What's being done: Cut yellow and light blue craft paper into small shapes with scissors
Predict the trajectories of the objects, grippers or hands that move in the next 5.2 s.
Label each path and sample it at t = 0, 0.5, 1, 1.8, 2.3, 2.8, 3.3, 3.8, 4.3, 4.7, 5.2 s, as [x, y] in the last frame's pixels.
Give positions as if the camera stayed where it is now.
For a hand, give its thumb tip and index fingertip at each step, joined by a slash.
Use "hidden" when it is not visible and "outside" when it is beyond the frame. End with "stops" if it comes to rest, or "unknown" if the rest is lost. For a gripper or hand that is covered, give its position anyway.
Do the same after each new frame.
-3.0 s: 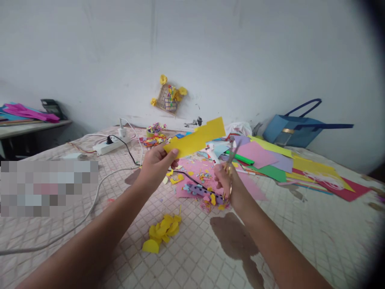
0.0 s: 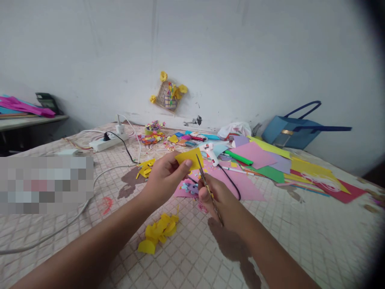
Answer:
gold-handled scissors: [205, 183] [230, 169] [231, 168] [231, 168] [230, 168] [230, 167] [224, 170] [226, 169] [229, 169] [217, 181] [221, 182]
small yellow paper piece: [190, 159] [196, 171] [201, 177] [200, 179] [200, 179] [203, 178] [202, 177] [202, 178] [203, 182] [200, 199] [199, 195]
left hand: [193, 162]/[190, 168] [193, 169]/[193, 167] [199, 177]/[204, 178] [199, 185]/[201, 177] [200, 174]/[196, 190] [205, 178]/[196, 193] [201, 175]/[194, 191] [200, 176]/[189, 194] [203, 182]/[191, 199] [201, 194]/[192, 206] [197, 186]/[185, 197]
right hand: [195, 189]/[200, 194] [217, 168]/[206, 175] [207, 176]/[208, 176] [208, 175]/[208, 179] [206, 176]/[208, 179] [208, 175]/[207, 182] [205, 179]/[207, 191] [206, 181]/[210, 187] [207, 177]/[208, 186] [201, 191]/[204, 198] [205, 191]/[210, 201]

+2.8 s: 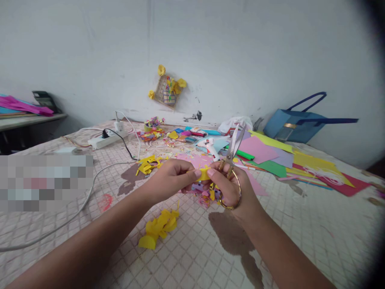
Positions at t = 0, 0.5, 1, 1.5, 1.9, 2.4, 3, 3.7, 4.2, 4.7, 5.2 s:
gold-handled scissors: [230, 161] [224, 165] [227, 164] [229, 163] [217, 176] [222, 177] [213, 175] [226, 165] [206, 177] [202, 182] [201, 181]
small yellow paper piece: [203, 173] [201, 172] [202, 174] [203, 178] [200, 194] [199, 190] [195, 174] [205, 166] [187, 141] [204, 159] [203, 158]
left hand: [204, 173]/[196, 188] [200, 171]/[194, 186] [200, 171]/[189, 190] [203, 178]/[191, 194] [201, 189]/[192, 201] [196, 181]/[185, 193] [203, 172]/[198, 181] [198, 172]/[192, 179] [177, 149]/[174, 158] [191, 163]/[187, 172] [193, 164]/[189, 172]
right hand: [208, 170]/[207, 178] [204, 174]/[207, 186] [206, 176]/[210, 182] [207, 172]/[208, 182] [201, 186]/[204, 193] [205, 187]/[211, 196] [193, 189]/[199, 193] [205, 172]/[203, 184] [195, 188]/[203, 191] [193, 190]/[198, 192] [192, 189]/[198, 193]

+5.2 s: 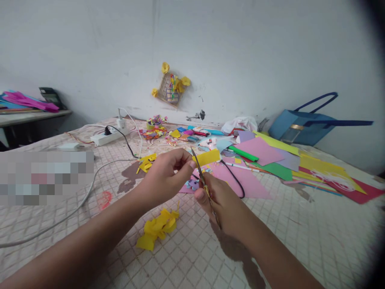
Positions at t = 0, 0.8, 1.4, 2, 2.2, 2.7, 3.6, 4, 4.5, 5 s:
left hand: [195, 164]/[191, 172] [195, 165]/[193, 174] [199, 167]/[196, 175] [200, 169]/[197, 176] [198, 164]/[194, 167] [198, 168]/[196, 172] [201, 172]/[198, 176] [191, 157]/[190, 160] [195, 158]/[192, 163] [192, 157]/[189, 164]
right hand: [193, 190]/[199, 194] [191, 189]/[196, 191] [192, 188]/[193, 187] [194, 189]/[197, 189] [192, 189]/[198, 191] [192, 191]/[196, 190] [197, 192]/[195, 190] [192, 189]/[200, 194] stops

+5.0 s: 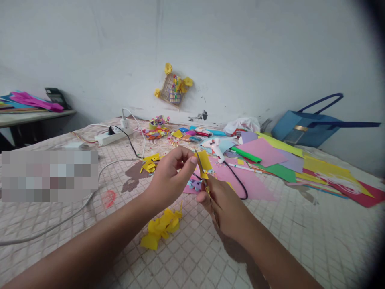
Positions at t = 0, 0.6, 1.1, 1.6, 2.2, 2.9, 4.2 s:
gold-handled scissors: [205, 180] [207, 180] [207, 180] [209, 180] [209, 179] [210, 179] [213, 174]
small yellow paper piece: [203, 161] [203, 159] [202, 161] [205, 163] [205, 164] [205, 167] [190, 154]
left hand: [196, 158]/[193, 164] [195, 159]/[192, 167] [195, 161]/[194, 168] [198, 164]/[195, 171] [200, 167]/[198, 174] [199, 175]/[199, 178] [190, 159]/[184, 166]
right hand: [195, 190]/[203, 195] [194, 189]/[205, 196] [194, 189]/[203, 195] [197, 191]/[202, 193] [198, 191]/[202, 192] [199, 192]/[196, 188] [200, 182]/[208, 189]

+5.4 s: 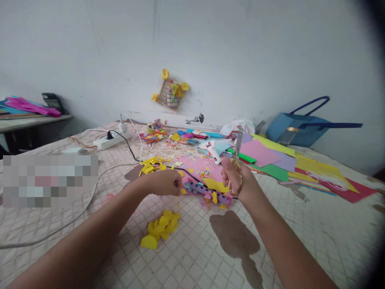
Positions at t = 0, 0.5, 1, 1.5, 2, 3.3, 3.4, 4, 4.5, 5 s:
gold-handled scissors: [236, 162] [222, 178] [231, 164] [235, 162] [233, 164] [220, 185] [217, 189] stops
yellow paper strip: [215, 185] [214, 183] [222, 174] [204, 168] [205, 168] [188, 161] [190, 163] [196, 171] [196, 169] [196, 173]
small yellow paper piece: [182, 191] [169, 209] hidden hidden hidden hidden hidden hidden hidden hidden
left hand: [179, 193]/[176, 195] [166, 210]/[164, 206] [166, 220]/[166, 218] [210, 189]/[203, 188] [198, 171]/[192, 176] [189, 158]/[182, 166] [190, 160]/[182, 168] [196, 168]/[185, 176] [196, 169]/[187, 174] [197, 173]/[190, 165]
right hand: [222, 160]/[227, 176] [214, 187]/[221, 181] [228, 176]/[234, 174] [211, 172]/[222, 172] [211, 172]/[221, 171] [209, 188]/[215, 192] [209, 193]/[215, 194] [206, 195]/[212, 194] stops

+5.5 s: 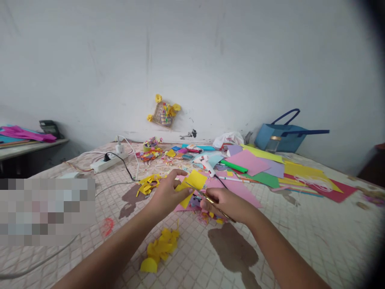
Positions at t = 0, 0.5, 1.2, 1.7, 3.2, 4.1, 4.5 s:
gold-handled scissors: [209, 199] [207, 195] [208, 197] [207, 195] [195, 200] [203, 187] [211, 179]
yellow paper strip: [191, 187] [193, 183] [193, 187] [193, 186] [185, 189] [175, 165] [187, 182]
left hand: [192, 189]/[187, 178] [190, 182]/[185, 181] [192, 188]/[181, 198] [187, 180]/[186, 174] [186, 186]/[186, 190] [177, 171]/[172, 172] [198, 189]/[198, 185]
right hand: [199, 206]/[209, 209] [205, 204]/[205, 209] [206, 203]/[209, 208] [202, 202]/[205, 209] [190, 205]/[200, 210] [192, 189]/[201, 197] [197, 183]/[199, 189]

